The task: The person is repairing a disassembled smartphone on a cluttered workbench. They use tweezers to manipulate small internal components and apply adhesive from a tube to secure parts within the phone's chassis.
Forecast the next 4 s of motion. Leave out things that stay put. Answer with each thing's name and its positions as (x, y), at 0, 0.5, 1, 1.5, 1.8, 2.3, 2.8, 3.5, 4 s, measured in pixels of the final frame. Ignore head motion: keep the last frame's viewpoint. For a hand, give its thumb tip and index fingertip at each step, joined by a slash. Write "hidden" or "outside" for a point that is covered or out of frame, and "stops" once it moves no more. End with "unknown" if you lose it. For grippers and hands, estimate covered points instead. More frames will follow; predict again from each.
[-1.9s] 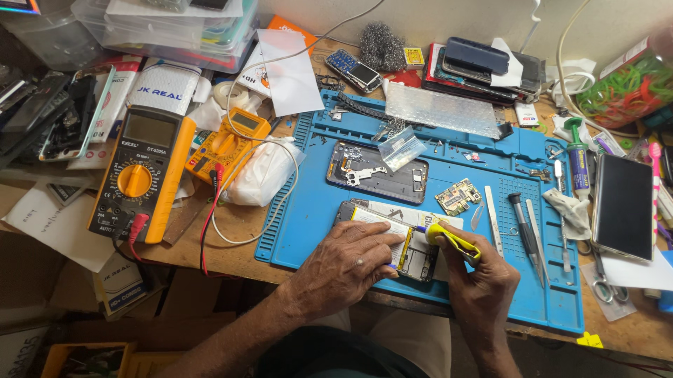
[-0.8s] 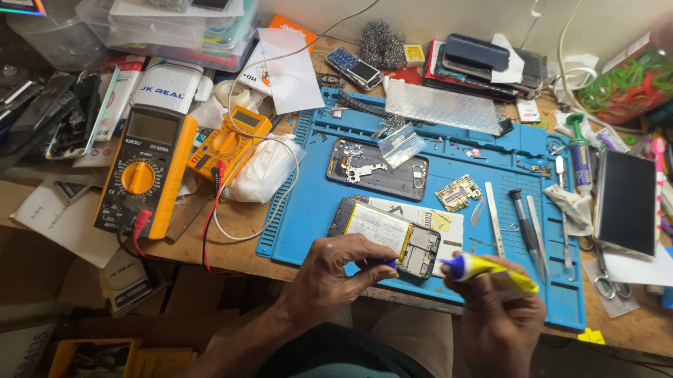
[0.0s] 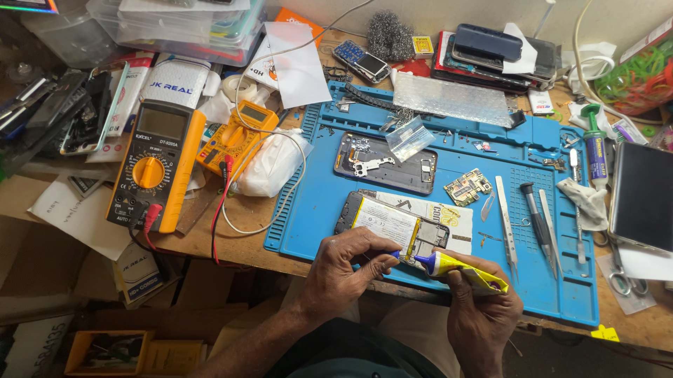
yellow glue tube: (466, 272) (461, 270) (463, 268) (463, 268) (463, 268) (458, 269) (461, 268) (462, 269) (430, 253)
left hand: (396, 265)/(400, 251) (396, 263)/(399, 251) (395, 261)/(399, 249) (394, 260)/(399, 248) (394, 260)/(397, 248) (394, 259)/(397, 247) (394, 260)/(396, 248) (394, 263)/(397, 251) (395, 265)/(397, 228)
right hand: (452, 274)/(452, 260) (449, 271)/(449, 257) (450, 270)/(450, 256) (450, 270)/(450, 256) (450, 270)/(450, 256) (446, 270)/(447, 257) (449, 270)/(447, 256) (446, 272)/(447, 258) (430, 264)/(438, 239)

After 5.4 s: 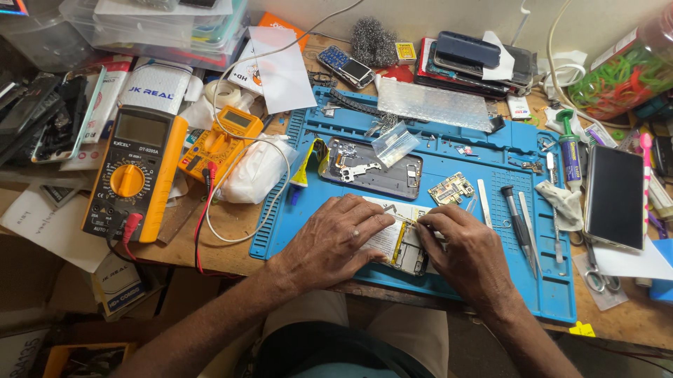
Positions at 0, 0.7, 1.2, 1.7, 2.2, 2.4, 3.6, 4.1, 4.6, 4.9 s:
opened smartphone chassis with battery: (383, 239) (381, 238) (384, 240) (386, 239) (390, 237) (388, 238) (386, 234) (389, 229) stops
silver metal tweezers: (529, 229) (529, 229) (529, 229) (529, 229) (529, 229) (529, 229) (478, 259) (464, 261) (455, 270) (454, 270)
left hand: (379, 260)/(391, 219) (385, 266)/(400, 217) (392, 223)/(396, 209) (403, 217)/(397, 209) stops
right hand: (418, 231)/(423, 226) (415, 230)/(422, 225) (416, 230)/(422, 225) (430, 225)/(433, 219) (554, 244)/(553, 233) (537, 252)/(539, 240) (457, 253)/(452, 235) (446, 255)/(446, 239) (434, 263)/(435, 248) (434, 264)/(435, 247)

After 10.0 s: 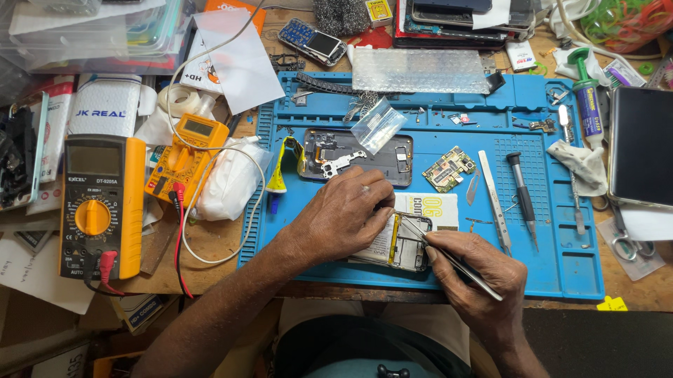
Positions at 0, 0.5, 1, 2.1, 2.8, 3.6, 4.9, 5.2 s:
silver metal tweezers: (454, 261) (453, 263) (450, 263) (462, 261) (471, 259) (479, 275) (367, 287) (364, 290)
left hand: (390, 213)/(383, 207) (391, 215)/(384, 207) (390, 214)/(383, 208) (376, 261)/(390, 204) (374, 270)/(385, 208) (369, 266)/(384, 210) (361, 266)/(379, 211) (361, 265)/(378, 212)
right hand: (431, 255)/(431, 238) (430, 256)/(430, 238) (430, 256)/(428, 240) (431, 253)/(431, 234) (431, 256)/(430, 238) (447, 249)/(447, 230) (440, 243)/(436, 230) (439, 242)/(435, 229)

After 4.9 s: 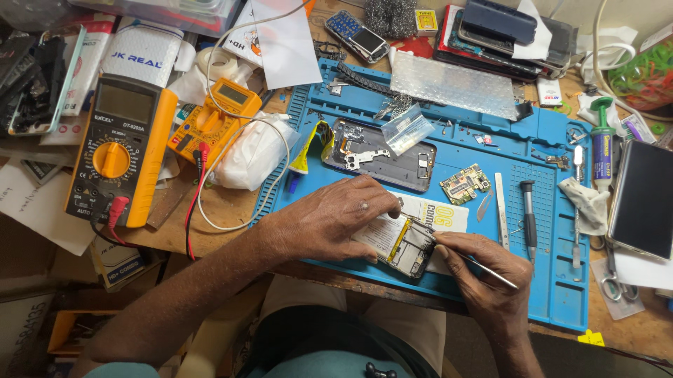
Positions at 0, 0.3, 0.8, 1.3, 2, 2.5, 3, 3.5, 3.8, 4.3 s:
opened smartphone chassis with battery: (383, 237) (383, 238) (383, 238) (385, 239) (406, 268) (387, 247) (400, 246) (400, 230) (409, 220) (423, 240)
silver metal tweezers: (464, 255) (465, 256) (466, 265) (574, 250) outside stops
left hand: (367, 259)/(396, 210) (367, 258)/(395, 211) (367, 258)/(395, 210) (367, 263)/(389, 203) (369, 201)/(375, 183) (373, 275)/(396, 215) (393, 252)/(402, 233) (395, 226)/(393, 204) (415, 239)/(395, 211) (373, 226)/(367, 208)
right hand: (444, 252)/(442, 239) (443, 251)/(442, 238) (448, 252)/(448, 240) (523, 237)/(541, 212) (524, 282)/(528, 265) (435, 246)/(439, 227) (453, 257)/(454, 239) (461, 240)/(481, 215) (369, 276)/(416, 232) (443, 257)/(431, 234)

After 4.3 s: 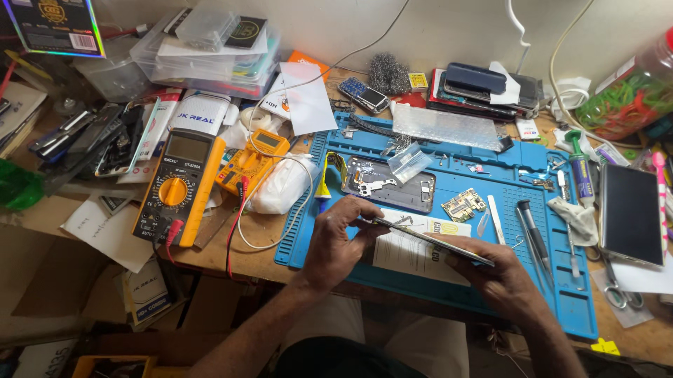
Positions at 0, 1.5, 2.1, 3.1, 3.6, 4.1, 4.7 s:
opened smartphone chassis with battery: (429, 240) (412, 239) (414, 239) (400, 236) (403, 236) (402, 236) (398, 237)
left hand: (386, 231)/(380, 214) (389, 245)/(397, 230) stops
right hand: (450, 263)/(437, 243) (422, 235)/(425, 237) (423, 232)/(425, 228) (413, 243)/(410, 235) (423, 246)/(421, 233) (420, 245)/(413, 235) (419, 244)/(412, 235)

